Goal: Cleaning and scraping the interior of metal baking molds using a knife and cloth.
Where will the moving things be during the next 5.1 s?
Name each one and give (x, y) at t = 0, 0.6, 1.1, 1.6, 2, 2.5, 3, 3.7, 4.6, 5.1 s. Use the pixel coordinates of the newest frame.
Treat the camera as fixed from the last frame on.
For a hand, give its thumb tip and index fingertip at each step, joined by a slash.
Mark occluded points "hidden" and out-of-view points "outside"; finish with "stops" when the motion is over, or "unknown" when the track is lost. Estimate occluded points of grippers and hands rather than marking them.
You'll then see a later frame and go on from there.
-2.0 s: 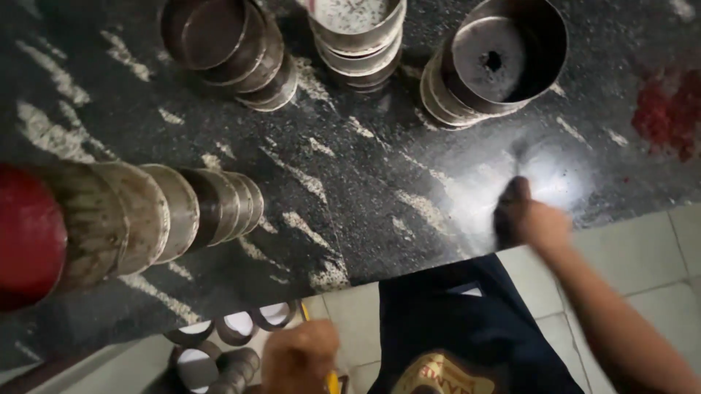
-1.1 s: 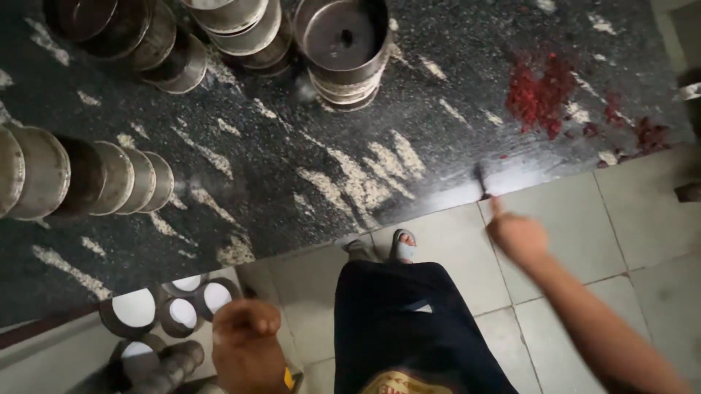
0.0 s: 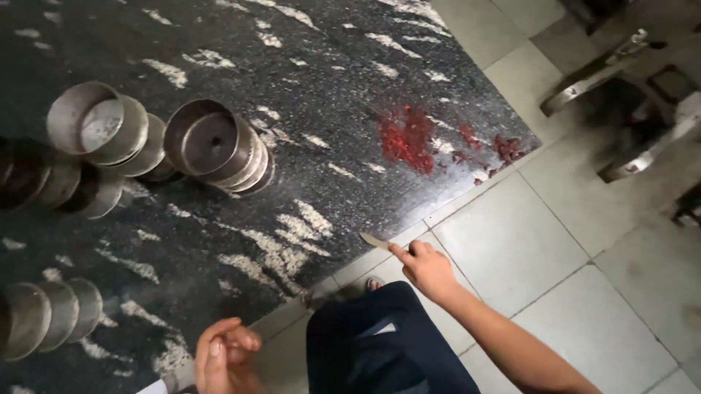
knife with dark handle: (383, 245) (488, 167) (476, 227) (451, 212) (374, 211) (248, 211) (282, 198) (328, 180) (320, 228) (264, 244)
silver round baking mold: (88, 120) (88, 120) (88, 120) (88, 120) (88, 120) (88, 120) (88, 120) (88, 120) (108, 242) (163, 221)
stack of molds topped by dark mold with center spot: (217, 146) (217, 146) (217, 146) (217, 146) (217, 146) (217, 146) (207, 118) (190, 114) stops
left hand: (212, 343)/(230, 322) (216, 355)/(226, 337) (222, 338)/(230, 323) (208, 318)/(219, 307) (152, 294)/(164, 287) (148, 261)/(159, 257) (131, 254)/(143, 250) (30, 178)/(67, 184) (200, 216)/(183, 190) (255, 205)/(256, 182)
right hand: (411, 262)/(395, 240) (495, 180)/(491, 191) (475, 235)/(475, 244) (440, 240)/(450, 235) unknown

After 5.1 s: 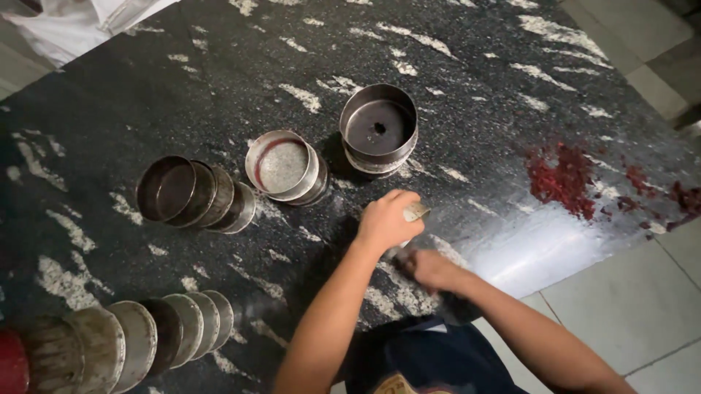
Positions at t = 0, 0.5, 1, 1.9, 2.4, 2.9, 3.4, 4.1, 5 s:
knife with dark handle: (403, 260) (429, 235) (430, 231) (419, 241) (399, 252) (427, 236) (419, 229) (405, 247) (421, 228)
left hand: (417, 220)/(416, 197) (418, 219)/(417, 197) (419, 219)/(418, 197) (415, 218)/(415, 195) (415, 217)/(415, 192) (415, 219)/(416, 192) (407, 230)/(397, 204) (412, 218)/(405, 196) (410, 217)/(401, 194)
right hand: (414, 258)/(416, 257) (420, 253)/(424, 258) (420, 260)/(423, 268) (413, 254)/(417, 261) (408, 258)/(411, 260) (419, 246)/(424, 251) (413, 248)/(419, 253) (416, 255)/(415, 256) (410, 239)/(418, 247)

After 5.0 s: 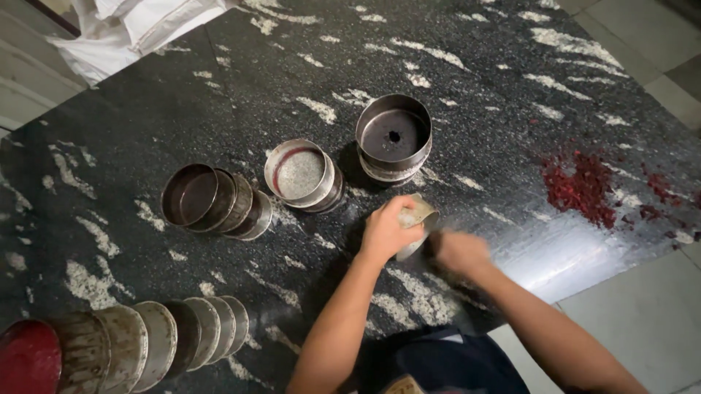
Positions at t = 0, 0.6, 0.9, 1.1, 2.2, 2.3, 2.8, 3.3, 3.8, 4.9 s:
knife with dark handle: (433, 238) (415, 257) (407, 257) (400, 260) (415, 252) (413, 252) (422, 242) (400, 260) (401, 259) (423, 236)
left hand: (421, 226)/(413, 204) (415, 227)/(406, 205) (413, 228)/(404, 206) (411, 231)/(398, 201) (410, 229)/(397, 207) (408, 229)/(395, 206) (408, 230)/(395, 207) (405, 228)/(391, 206) (402, 238)/(394, 207) (405, 237)/(402, 212)
right hand: (422, 249)/(430, 257) (429, 263)/(432, 267) (422, 256)/(429, 262) (413, 258)/(415, 266) (418, 259)/(423, 264) (417, 257)/(422, 263) (421, 260)/(416, 262) (415, 260)/(419, 268) (414, 261)/(420, 270) (421, 255)/(418, 260)

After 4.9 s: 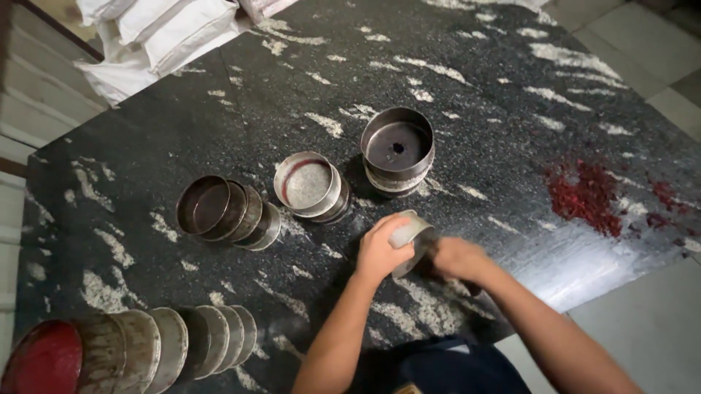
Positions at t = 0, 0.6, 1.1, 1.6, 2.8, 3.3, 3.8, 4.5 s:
knife with dark handle: (428, 245) (433, 249) (404, 277) (413, 275) (400, 273) (430, 259) (408, 283) (403, 284)
left hand: (409, 244)/(407, 220) (412, 244)/(409, 219) (410, 244)/(400, 220) (411, 244)/(402, 220) (408, 243)/(397, 208) (412, 252)/(405, 226) (410, 252)/(403, 221) (413, 246)/(410, 222)
right hand: (426, 264)/(424, 269) (425, 264)/(426, 271) (421, 281)/(426, 285) (425, 277)/(429, 279) (417, 275)/(424, 285) (422, 275)/(422, 281) (416, 275)/(420, 285) (420, 284)/(423, 294)

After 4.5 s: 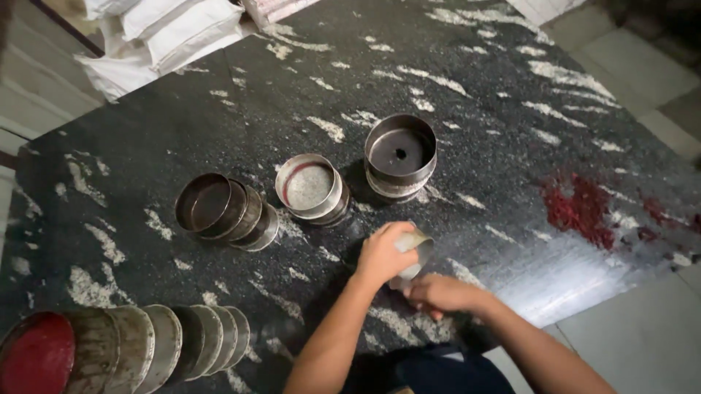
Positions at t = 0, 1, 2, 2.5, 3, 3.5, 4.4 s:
knife with dark handle: (400, 285) (404, 285) (399, 288) (433, 258) (409, 287) (407, 283) (422, 278)
silver round baking mold: (410, 253) (411, 249) (404, 253) (407, 260) (413, 250) (411, 251) (422, 245)
left hand: (413, 247)/(410, 223) (413, 249)/(407, 223) (412, 251)/(407, 221) (412, 256)/(402, 233) (416, 256)/(410, 226) (413, 258)/(406, 233) (419, 260)/(411, 227)
right hand: (417, 286)/(420, 296) (415, 285)/(421, 294) (408, 284)/(409, 294) (427, 274)/(434, 277) (416, 286)/(423, 292) (416, 289)/(414, 286) (426, 278)/(431, 285)

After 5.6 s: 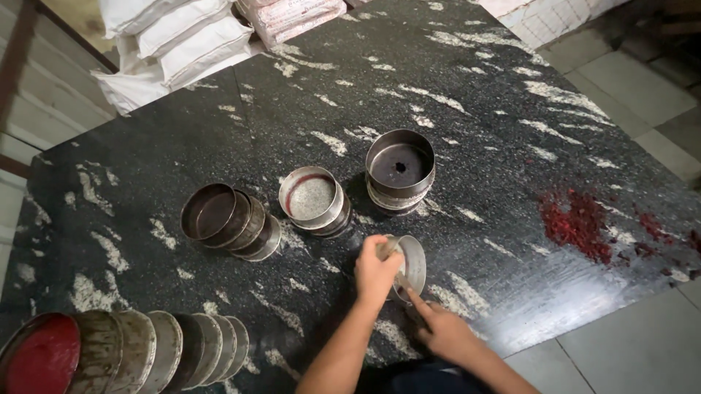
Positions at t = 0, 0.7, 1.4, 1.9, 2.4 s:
knife with dark handle: (406, 289) (432, 299) (431, 292) (485, 283) (456, 294)
silver round baking mold: (401, 266) (390, 241) (403, 242) (409, 275) (441, 270)
left hand: (396, 255)/(383, 240) (390, 253)/(375, 233) (397, 254)/(384, 231) (402, 309)/(421, 290) (432, 300)/(422, 262)
right hand: (422, 333)/(409, 288) (445, 324)/(439, 304) (446, 318)/(438, 288) (473, 304)/(472, 310) (447, 302)/(446, 277)

